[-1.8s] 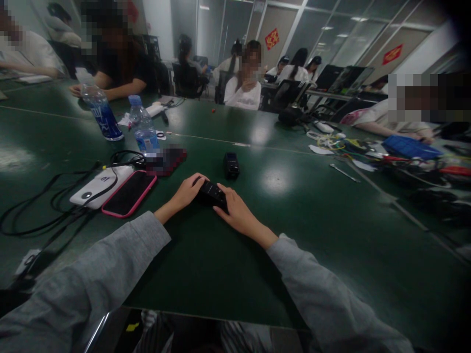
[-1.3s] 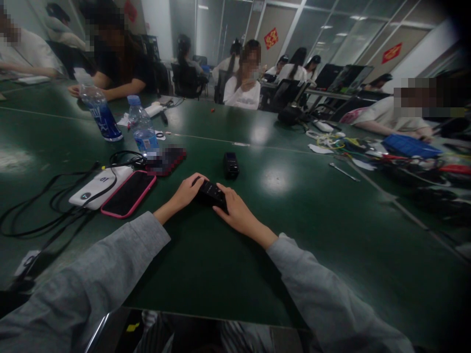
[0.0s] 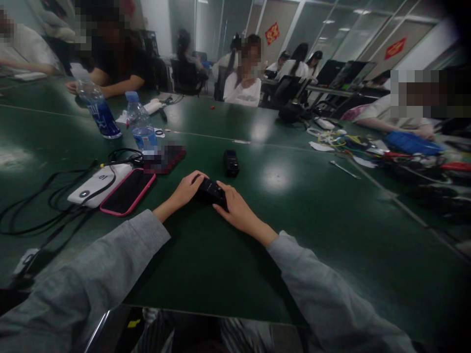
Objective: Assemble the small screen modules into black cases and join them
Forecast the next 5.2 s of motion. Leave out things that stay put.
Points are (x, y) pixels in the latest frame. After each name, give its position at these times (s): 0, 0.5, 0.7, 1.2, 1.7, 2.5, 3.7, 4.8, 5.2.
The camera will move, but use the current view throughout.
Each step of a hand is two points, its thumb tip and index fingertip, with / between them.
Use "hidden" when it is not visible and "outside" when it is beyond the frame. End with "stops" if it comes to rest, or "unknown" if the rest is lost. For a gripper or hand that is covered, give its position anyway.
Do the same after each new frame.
black plastic case: (213, 191) (212, 192) (213, 192) (214, 191) (215, 192) (219, 191) (276, 159) (273, 172) (273, 172)
black plastic case: (231, 163) (231, 163) (231, 163) (231, 163) (231, 163) (231, 163) (231, 163) (236, 173) (250, 166)
left hand: (203, 175)/(208, 179) (203, 175)/(208, 179) (203, 175)/(208, 179) (204, 175)/(208, 179) (204, 175)/(208, 179) (204, 175)/(208, 178) (205, 172)/(209, 169) (201, 173)/(203, 168) (201, 173)/(203, 168)
right hand: (215, 206)/(216, 181) (215, 206)/(216, 181) (215, 206)/(216, 182) (215, 206)/(217, 181) (215, 206)/(217, 181) (215, 206)/(218, 181) (267, 173)/(282, 162) (233, 184)/(239, 168) (250, 173)/(258, 160)

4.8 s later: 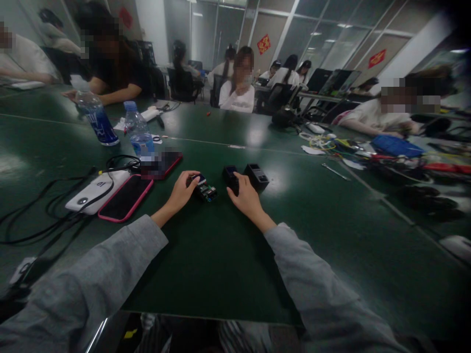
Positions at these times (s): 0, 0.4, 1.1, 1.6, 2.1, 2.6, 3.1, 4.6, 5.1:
black plastic case: (256, 176) (256, 176) (256, 176) (256, 173) (256, 173) (267, 168) (261, 171) (261, 175) (275, 175)
black plastic case: (231, 177) (244, 171) (245, 174) (245, 174) (243, 175) (258, 173) (252, 175) (247, 180) (247, 180)
right hand: (228, 188)/(234, 173) (244, 177)/(251, 165) (233, 184)/(231, 172) (254, 175)/(258, 169) (245, 180)/(265, 169) (257, 182)/(270, 167) (253, 188)/(252, 171) (267, 180)/(260, 175) (271, 180)/(263, 175)

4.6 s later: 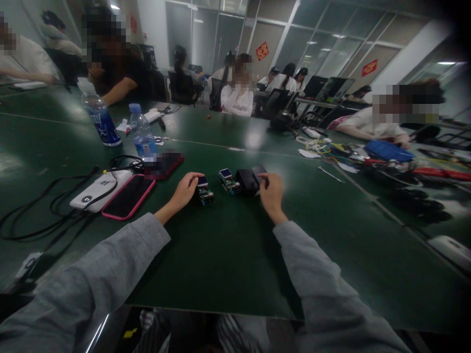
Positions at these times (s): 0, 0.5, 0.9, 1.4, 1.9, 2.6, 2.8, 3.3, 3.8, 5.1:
black plastic case: (261, 176) (274, 177) (278, 181) stops
black plastic case: (247, 181) (247, 181) (245, 181) (255, 177) (251, 178) stops
right hand: (265, 181)/(259, 177) (269, 182)/(262, 177) (246, 181)/(253, 175) (254, 181)/(257, 175) (254, 183)/(253, 177) (251, 184)/(248, 180) stops

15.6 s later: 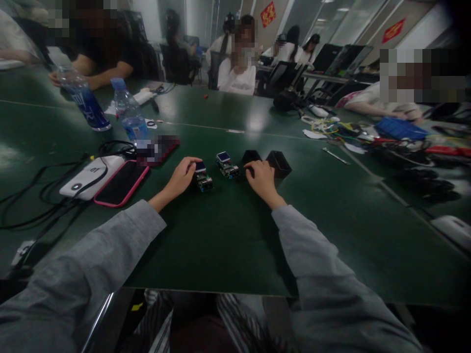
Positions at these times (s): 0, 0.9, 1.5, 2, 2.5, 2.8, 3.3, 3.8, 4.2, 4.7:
right hand: (248, 170)/(245, 168) (239, 167)/(237, 157) (228, 180)/(231, 173) (239, 179)/(236, 163) (233, 181)/(229, 168) (236, 179)/(233, 167) (235, 177)/(236, 164) stops

